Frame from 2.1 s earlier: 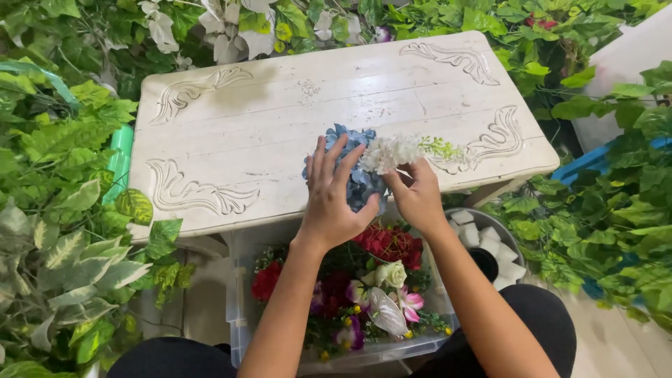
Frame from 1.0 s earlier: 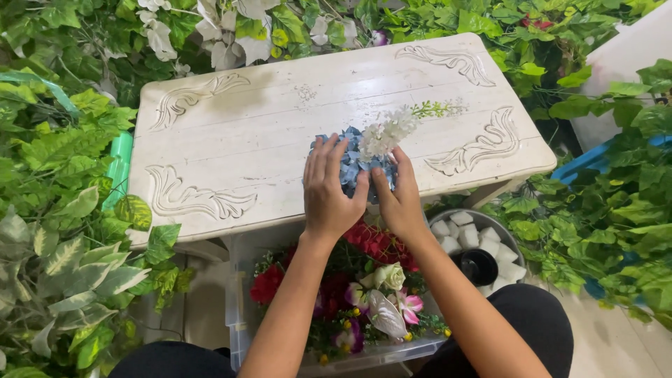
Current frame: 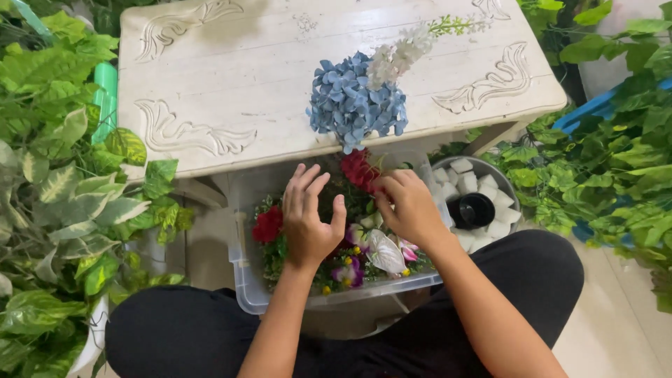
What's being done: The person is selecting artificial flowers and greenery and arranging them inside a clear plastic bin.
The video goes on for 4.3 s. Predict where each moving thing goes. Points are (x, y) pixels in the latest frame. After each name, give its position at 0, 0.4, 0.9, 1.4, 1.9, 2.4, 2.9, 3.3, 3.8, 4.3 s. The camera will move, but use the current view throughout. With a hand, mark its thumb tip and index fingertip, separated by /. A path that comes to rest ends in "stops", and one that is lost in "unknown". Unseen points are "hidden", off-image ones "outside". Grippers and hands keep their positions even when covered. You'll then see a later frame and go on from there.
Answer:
red hydrangea cluster: (361, 170) (361, 170) (361, 170) (361, 170) (344, 177) (334, 182) (349, 181) (356, 189) (311, 227) (318, 221)
red rose stem: (268, 224) (268, 224) (268, 224) (268, 224) (268, 224) (302, 227) (291, 215) (277, 248) stops
pink heather sprig: hidden hidden hidden (316, 174) (316, 174) (316, 174) (325, 180) (306, 194) (258, 242) (276, 208)
left hand: (341, 195)/(330, 171) (382, 233)/(375, 206) (329, 212)/(327, 215) (326, 214)/(327, 206) (291, 210)/(265, 190) (359, 271)/(370, 259) (319, 246)/(309, 241) (336, 225)/(340, 216) (338, 232)/(333, 223) (358, 226)/(351, 226)
right hand: (378, 196)/(373, 188) (363, 234)/(363, 226) (371, 239)/(366, 233) (366, 254)/(367, 233) (372, 211)/(364, 183) (331, 226)/(325, 212) (377, 217)/(365, 208) (366, 238)/(360, 209) (333, 281)/(325, 274) (351, 240)/(352, 217)

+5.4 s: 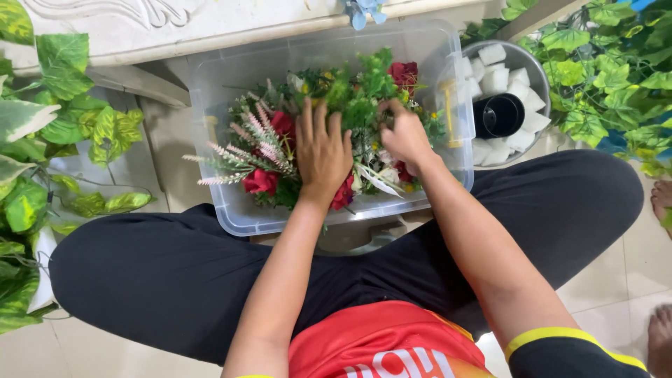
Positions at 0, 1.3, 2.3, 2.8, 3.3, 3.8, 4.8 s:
white flower spike with green tip: (368, 147) (370, 121) (403, 80) (384, 106) (372, 120) (392, 114) (375, 111)
red hydrangea cluster: (304, 149) (339, 161) stops
green foliage sprig with yellow buds: (359, 89) (352, 65) stops
left hand: (347, 132)/(338, 114) (353, 134)/(359, 110) (393, 129)/(393, 107) (344, 124)/(355, 83) (322, 126)/(356, 73) (351, 120)/(358, 117) (338, 97)/(352, 107)
right hand: (383, 127)/(380, 111) (382, 148)/(382, 125) (389, 94)/(403, 86) (396, 91)/(416, 115) (382, 130)/(375, 98) (401, 119)/(393, 106) (367, 111)/(370, 106)

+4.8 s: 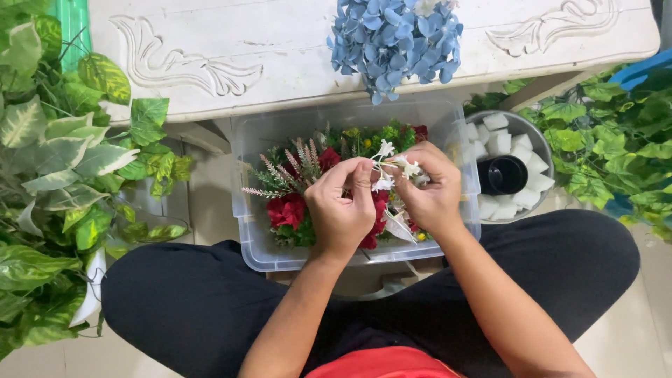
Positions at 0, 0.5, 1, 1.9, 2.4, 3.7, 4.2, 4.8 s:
white flower spike with green tip: (393, 168) (396, 157) (384, 167) (398, 168) (388, 158) (382, 183) (386, 173) (388, 174)
left hand: (367, 158)/(377, 165) (367, 158)/(369, 156) (364, 161)/(366, 174) (375, 189)/(387, 154) (358, 175)/(371, 146) (365, 183)/(371, 187) (358, 179)/(364, 165) (370, 185)/(375, 181)
right hand: (387, 168)/(389, 164) (395, 164)/(404, 162) (384, 179)/(387, 180) (414, 176)/(403, 171) (411, 171)/(404, 144) (398, 186)/(391, 187) (412, 178)/(412, 169) (405, 175)/(408, 168)

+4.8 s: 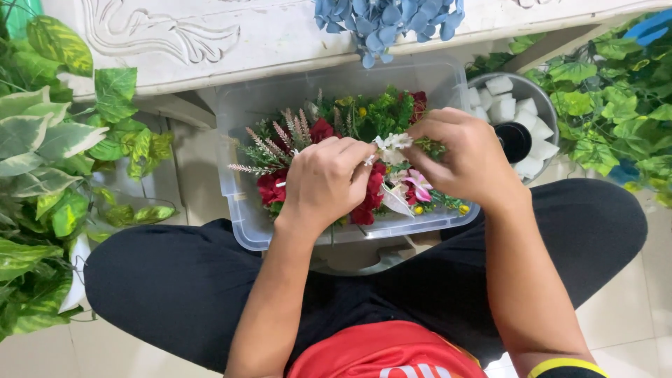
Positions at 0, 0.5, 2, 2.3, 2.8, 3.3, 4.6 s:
white flower spike with green tip: (386, 149) (389, 142) (362, 148) (369, 157) (376, 140) (390, 140) (352, 117)
left hand: (367, 161)/(372, 156) (370, 159)/(374, 150) (365, 156)/(369, 127) (354, 154)/(368, 152) (373, 146)/(375, 137) (386, 160)/(383, 138) (346, 117)/(333, 99)
right hand: (406, 150)/(409, 142) (413, 144)/(409, 141) (404, 152)/(388, 137) (403, 151)/(389, 145) (415, 129)/(419, 84) (398, 130)/(395, 118) (365, 182)/(361, 170)

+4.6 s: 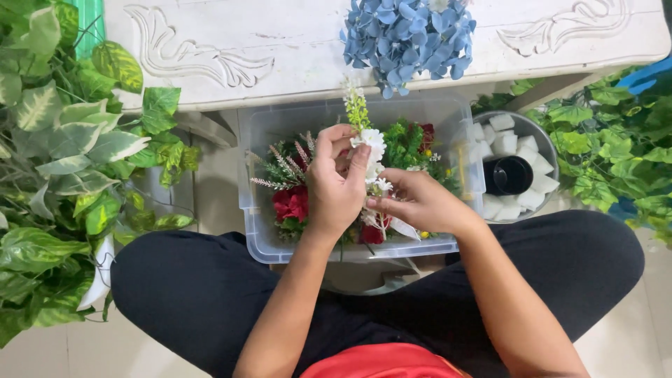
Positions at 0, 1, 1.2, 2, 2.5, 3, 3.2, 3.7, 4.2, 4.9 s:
blue hydrangea bunch: (407, 39) (407, 39) (407, 39) (407, 39) (407, 39) (407, 39) (407, 39) (407, 39) (407, 39) (427, 49)
white flower spike with green tip: (441, 4) (441, 4) (441, 4) (441, 4) (441, 4) (441, 4) (441, 4) (441, 4) (441, 4) outside
white flower spike with green tip: (368, 147) (357, 153) (365, 153) (382, 153) (376, 142) (380, 146) (370, 144) (371, 147) (431, 66) (456, 22)
left hand: (363, 146)/(352, 131) (372, 144)/(350, 115) (377, 146)/(354, 117) (378, 160)/(390, 131) (366, 145)/(372, 120) (354, 131)/(373, 124) (343, 139)/(361, 129) (353, 149)/(368, 134) (392, 139)/(405, 107) (424, 96)/(421, 24)
right hand: (377, 206)/(373, 195) (379, 207)/(379, 181) (389, 200)/(387, 176) (403, 173)/(395, 157) (400, 173)/(397, 156) (393, 179)/(399, 161) (399, 177)/(398, 148) (394, 183)/(387, 160) (440, 122)/(449, 115) (455, 87)/(459, 66)

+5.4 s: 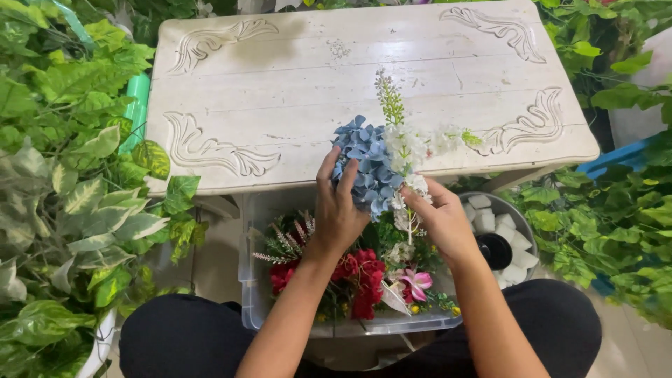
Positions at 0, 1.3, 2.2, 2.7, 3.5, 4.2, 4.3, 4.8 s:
blue hydrangea bunch: (368, 166) (384, 224) (379, 216) (380, 222) (384, 225) (387, 239) stops
white flower spike with green tip: (441, 142) hidden (450, 229) (446, 228) (459, 236) (473, 258) (478, 260) (472, 251)
white flower spike with green tip: (403, 152) (437, 165) (436, 176) (437, 162) (427, 173) (416, 170) (420, 168) (408, 174)
left hand: (376, 185)/(357, 160) (383, 232)/(380, 215) (364, 223)/(380, 210) (382, 231)/(380, 212) (363, 225)/(392, 212) (370, 234)/(396, 218) (375, 236)/(398, 221) (368, 242)/(396, 226)
right hand: (405, 193)/(405, 184) (393, 214)/(397, 212) (402, 222)/(397, 200) (403, 218)/(397, 199) (393, 219)/(392, 198) (390, 223)/(382, 194) (389, 222)/(382, 194) (383, 225)/(371, 197)

